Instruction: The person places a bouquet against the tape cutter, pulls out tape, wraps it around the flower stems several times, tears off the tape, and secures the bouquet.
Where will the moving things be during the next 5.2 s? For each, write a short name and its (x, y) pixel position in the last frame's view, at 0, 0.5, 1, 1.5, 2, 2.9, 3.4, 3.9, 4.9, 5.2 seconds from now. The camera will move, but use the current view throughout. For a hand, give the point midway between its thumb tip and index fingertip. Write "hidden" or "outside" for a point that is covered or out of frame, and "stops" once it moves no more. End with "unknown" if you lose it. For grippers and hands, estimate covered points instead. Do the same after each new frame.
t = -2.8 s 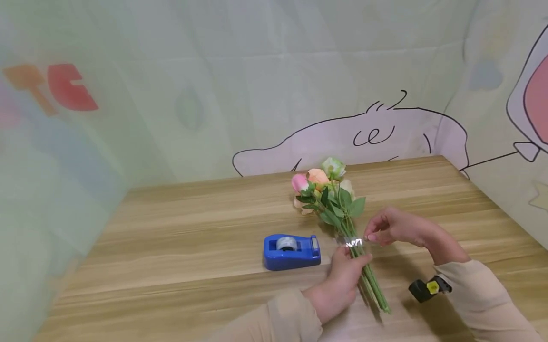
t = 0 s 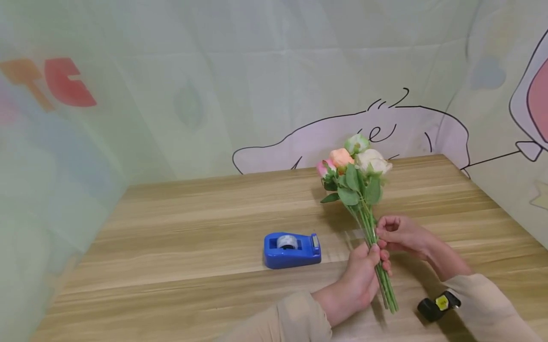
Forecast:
bouquet of artificial roses: (360, 201) (360, 202) (359, 204) (356, 203) stops
left hand: (371, 242) (370, 243) (367, 248) (368, 247) (363, 240) (360, 246) (354, 251) (356, 255) (351, 252) (353, 253)
right hand: (363, 233) (362, 234) (353, 238) (350, 240) (346, 240) (342, 241) (342, 238) (341, 239) (338, 237) (338, 235)

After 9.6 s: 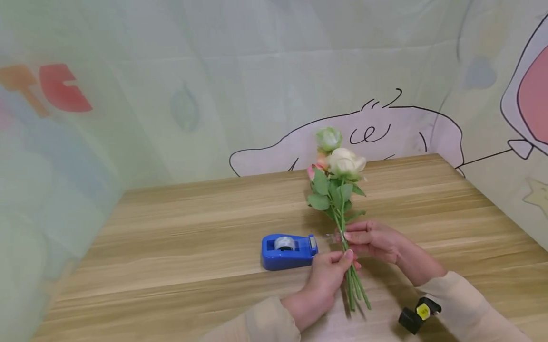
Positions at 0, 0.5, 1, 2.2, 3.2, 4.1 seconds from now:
bouquet of artificial roses: (338, 198) (337, 198) (333, 201) (329, 203) (326, 205) (323, 208)
left hand: (344, 253) (343, 253) (342, 253) (333, 252) stops

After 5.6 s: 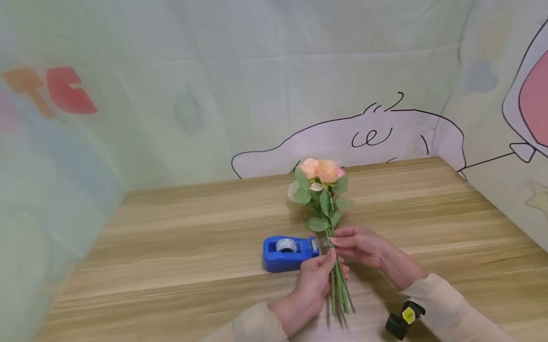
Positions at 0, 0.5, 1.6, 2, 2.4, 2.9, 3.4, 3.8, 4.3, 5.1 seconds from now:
bouquet of artificial roses: (325, 211) (321, 211) (319, 209) (319, 209) (317, 210) (314, 211) (315, 212) (320, 212) (329, 200) (339, 194)
left hand: (328, 253) (329, 254) (325, 256) (325, 257) (326, 257) (326, 257) (326, 258) (330, 259) (335, 256) (339, 257)
right hand: (319, 239) (313, 238) (312, 241) (311, 241) (310, 243) (309, 244) (310, 246) (313, 244) (319, 240) (323, 232)

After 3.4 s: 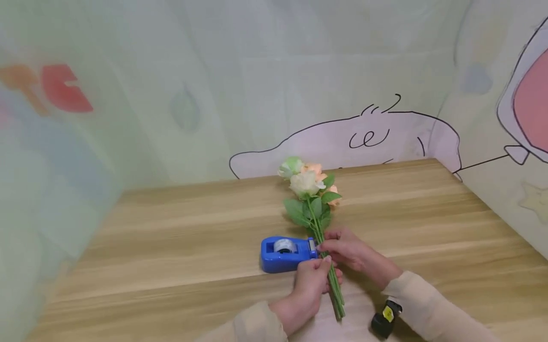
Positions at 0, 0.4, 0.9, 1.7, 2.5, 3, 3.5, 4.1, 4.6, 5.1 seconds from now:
bouquet of artificial roses: (312, 213) (318, 212) (326, 200) (336, 195) (330, 191) (332, 189) (331, 190) (333, 198) (332, 207) hidden
left hand: (323, 258) (326, 259) (332, 256) (336, 258) (330, 252) (332, 252) (336, 263) (338, 263) (341, 262) unknown
right hand: (307, 246) (310, 244) (316, 240) (320, 232) (316, 229) (319, 228) (320, 230) (322, 232) (325, 233) unknown

